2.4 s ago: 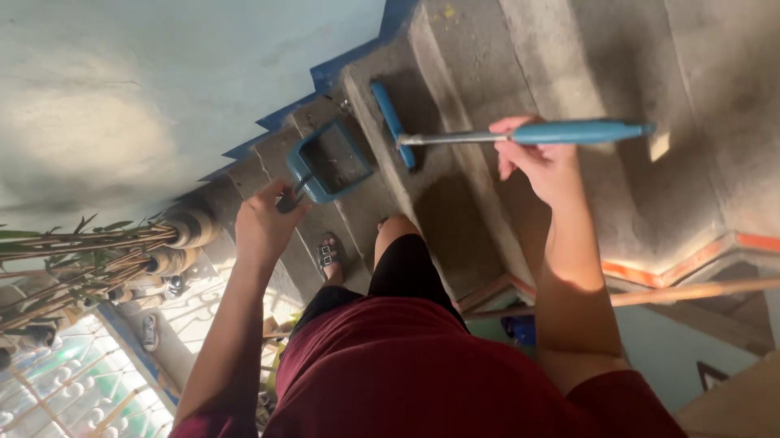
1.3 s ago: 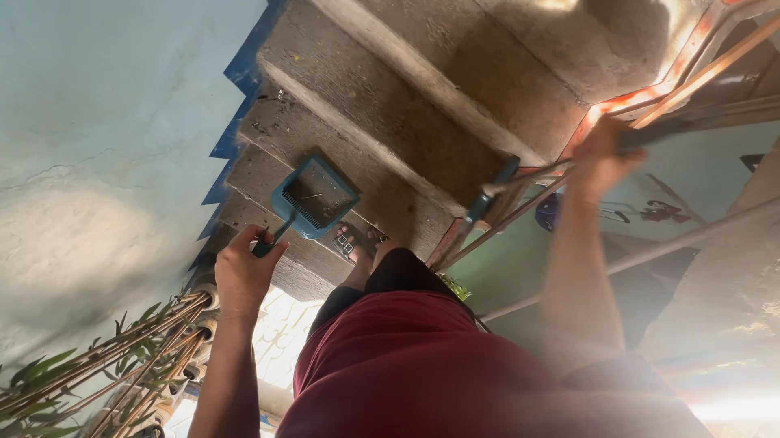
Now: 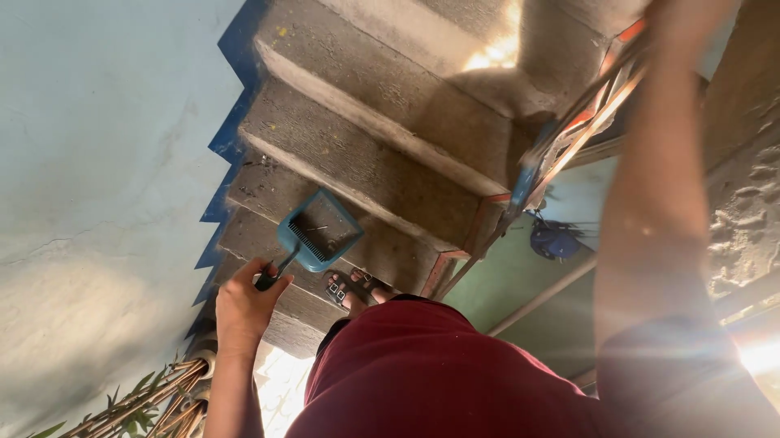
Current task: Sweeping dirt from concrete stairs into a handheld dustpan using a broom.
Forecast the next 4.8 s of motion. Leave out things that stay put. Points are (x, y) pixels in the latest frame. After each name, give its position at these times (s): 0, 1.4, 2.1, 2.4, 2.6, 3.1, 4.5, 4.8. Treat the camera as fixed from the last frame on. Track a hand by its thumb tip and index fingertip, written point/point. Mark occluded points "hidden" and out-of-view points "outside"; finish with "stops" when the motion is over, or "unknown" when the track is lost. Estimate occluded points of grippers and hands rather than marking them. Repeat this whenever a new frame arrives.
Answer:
blue broom with metal handle: (585, 103) (506, 42) (396, 39) (386, 18) (339, 67) (309, 113) (302, 128) (321, 129)
blue long-handled dustpan: (319, 232) (309, 231) (298, 251) (283, 266) (272, 274) (246, 308) (226, 323) (233, 322)
left hand: (290, 277)/(273, 279) (284, 278)/(265, 274) (283, 297)/(263, 297) (278, 307)/(258, 309) (268, 325)/(249, 327) (257, 356)/(240, 363) (261, 364)/(245, 365) (263, 361)/(247, 362)
right hand: (635, 8)/(619, 33) outside outside outside outside/(338, 12) (321, 39)/(340, 71) (319, 51)/(337, 69) (317, 82)/(333, 90)

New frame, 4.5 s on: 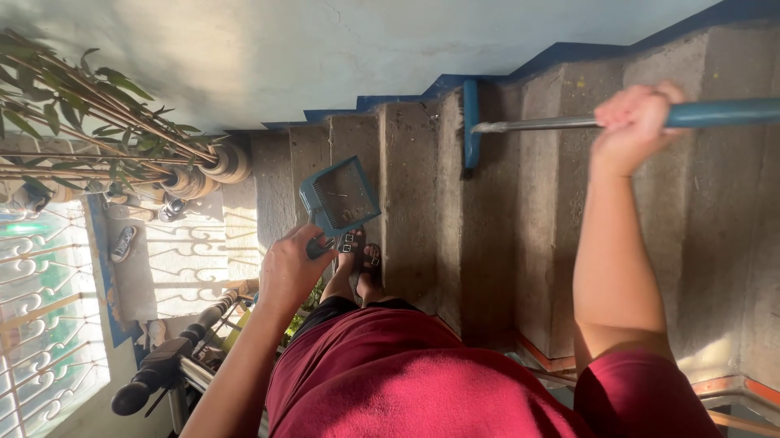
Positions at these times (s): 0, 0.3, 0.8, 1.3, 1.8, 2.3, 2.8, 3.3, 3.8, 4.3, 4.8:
blue broom with metal handle: (548, 124) (550, 136) (509, 129) (492, 196) (573, 345) (520, 249) (496, 167) (493, 198) (480, 241) (480, 218) (492, 211)
blue long-handled dustpan: (339, 197) (343, 202) (345, 203) (331, 209) (338, 207) (353, 213) (348, 212) (366, 199) (381, 204) (379, 200) (354, 170)
left hand: (333, 253)/(320, 241) (336, 253)/(323, 240) (335, 254)/(321, 243) (319, 257)/(304, 247) (299, 247)/(285, 235) (299, 261)/(285, 249) (311, 258)/(294, 252) (355, 250)/(337, 242) (360, 241)/(341, 236) (361, 237)/(347, 225) (351, 216)/(337, 203)
right hand: (645, 92)/(641, 118) (595, 105)/(601, 123) (565, 99)/(562, 124) (615, 180)/(608, 203) (750, 393)/(713, 419) (567, 208)/(566, 239) (580, 170)/(579, 194) (514, 194)/(512, 201) (501, 277)/(495, 263) (501, 249)/(499, 234) (520, 260)/(517, 242)

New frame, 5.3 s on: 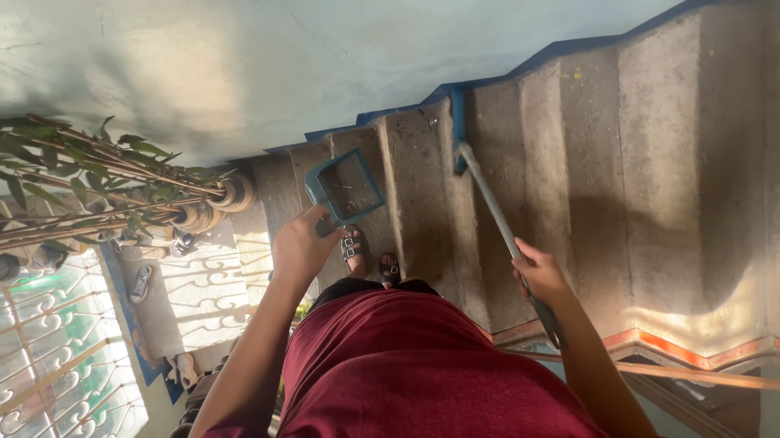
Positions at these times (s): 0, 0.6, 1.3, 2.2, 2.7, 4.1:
blue broom with metal handle: (492, 204) (483, 206) (441, 197) (455, 204) (433, 203) (429, 173)
blue long-handled dustpan: (344, 189) (349, 195) (337, 201) (321, 199) (316, 201) (316, 207)
left hand: (342, 233)/(327, 224) (347, 233)/(332, 222) (342, 244)/(329, 235) (323, 249)/(308, 239) (315, 252)/(299, 246) (299, 261)/(284, 258)
right hand: (513, 262)/(515, 239) (505, 270)/(508, 243) (451, 217)/(450, 217) (487, 227)/(481, 214) (450, 221)/(448, 223) (447, 191)/(442, 184)

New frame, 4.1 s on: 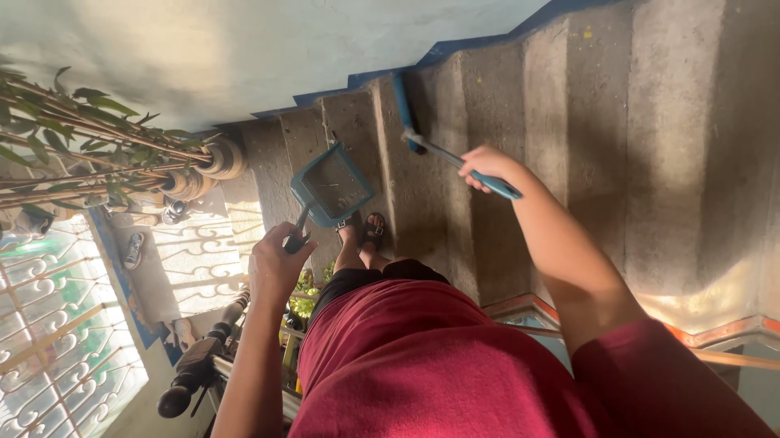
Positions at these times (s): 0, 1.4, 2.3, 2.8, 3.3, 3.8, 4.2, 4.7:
blue broom with metal handle: (444, 153) (463, 167) (509, 306) (486, 198) (467, 183) (471, 163) (480, 146) (479, 151)
blue long-handled dustpan: (330, 187) (332, 193) (378, 196) (383, 211) (356, 210) (349, 200) (347, 208) (336, 208)
left hand: (313, 244)/(297, 240) (318, 243)/(303, 236) (347, 244)/(335, 232) (340, 270)/(328, 261) (330, 269)/(317, 255) (329, 266)/(314, 257) stops
right hand: (462, 172)/(457, 164) (504, 189)/(501, 176) (555, 280)/(556, 298) (531, 184)/(525, 195) (475, 192)/(474, 198) (493, 169)/(488, 169) (529, 139)/(523, 142) (536, 142)/(529, 145)

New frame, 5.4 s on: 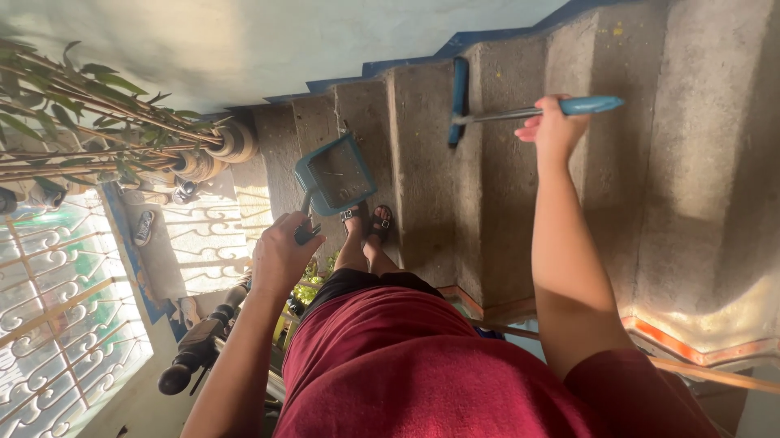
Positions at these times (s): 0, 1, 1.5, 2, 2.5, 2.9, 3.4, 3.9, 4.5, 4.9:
blue broom with metal handle: (505, 116) (474, 112) (444, 134) (435, 150) (424, 176) (445, 186) (533, 292) (492, 282) (384, 158) (391, 125)
blue long-handled dustpan: (334, 176) (327, 175) (331, 182) (286, 182) (275, 189) (334, 183) (361, 181) (340, 184) (271, 184) (223, 174)
left hand: (322, 238)/(307, 227) (319, 240)/(303, 232) (312, 234)/(296, 232) (254, 227)/(239, 226) (237, 217)/(219, 210) (287, 214)/(271, 202) (314, 210)/(300, 193) (286, 201)/(269, 185) (212, 214)/(194, 202) (190, 225)/(170, 214)
right hand: (546, 102)/(541, 102) (526, 109)/(520, 108) (470, 131)/(465, 134) (445, 143)/(446, 149) (465, 170)/(457, 180) (481, 193)/(476, 202) (707, 385)/(652, 395) (552, 249)/(541, 266) (440, 161)/(439, 185) (440, 120)/(435, 146)

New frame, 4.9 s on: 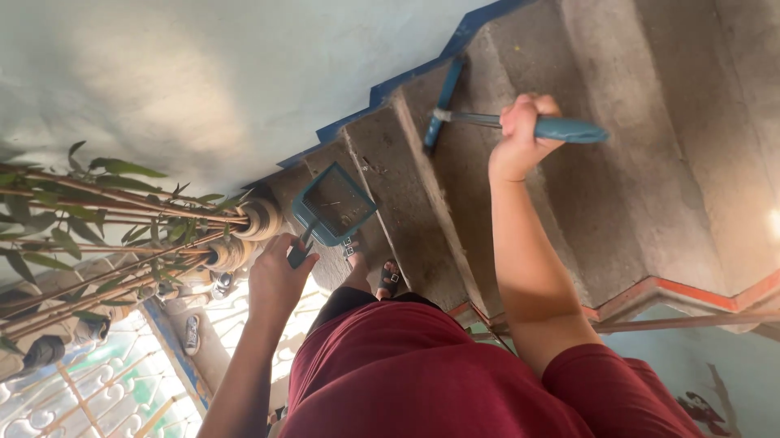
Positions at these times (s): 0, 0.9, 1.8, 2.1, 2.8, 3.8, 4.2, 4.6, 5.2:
blue broom with metal handle: (478, 119) (421, 173) (562, 161) (502, 100) (437, 153) (440, 208) (407, 188) (393, 183) (386, 190)
blue long-handled dustpan: (333, 207) (330, 220) (326, 208) (339, 210) (335, 218) (333, 225) (344, 237) (330, 233) (327, 232)
left hand: (316, 257)/(298, 252) (314, 263)/(295, 261) (324, 249)/(308, 242) (334, 251)/(319, 245) (333, 255)/(319, 248) (330, 260)/(314, 252) (331, 265)/(315, 257) (326, 266)/(311, 259) (325, 266)/(309, 261)
right hand: (524, 101)/(525, 124) (447, 148)/(449, 157) (766, 95)/(725, 147) (560, 42)/(555, 70) (506, 118)/(497, 141) (488, 265)/(484, 259) (445, 234)/(442, 216) (438, 233)/(431, 217) (424, 240)/(420, 220)

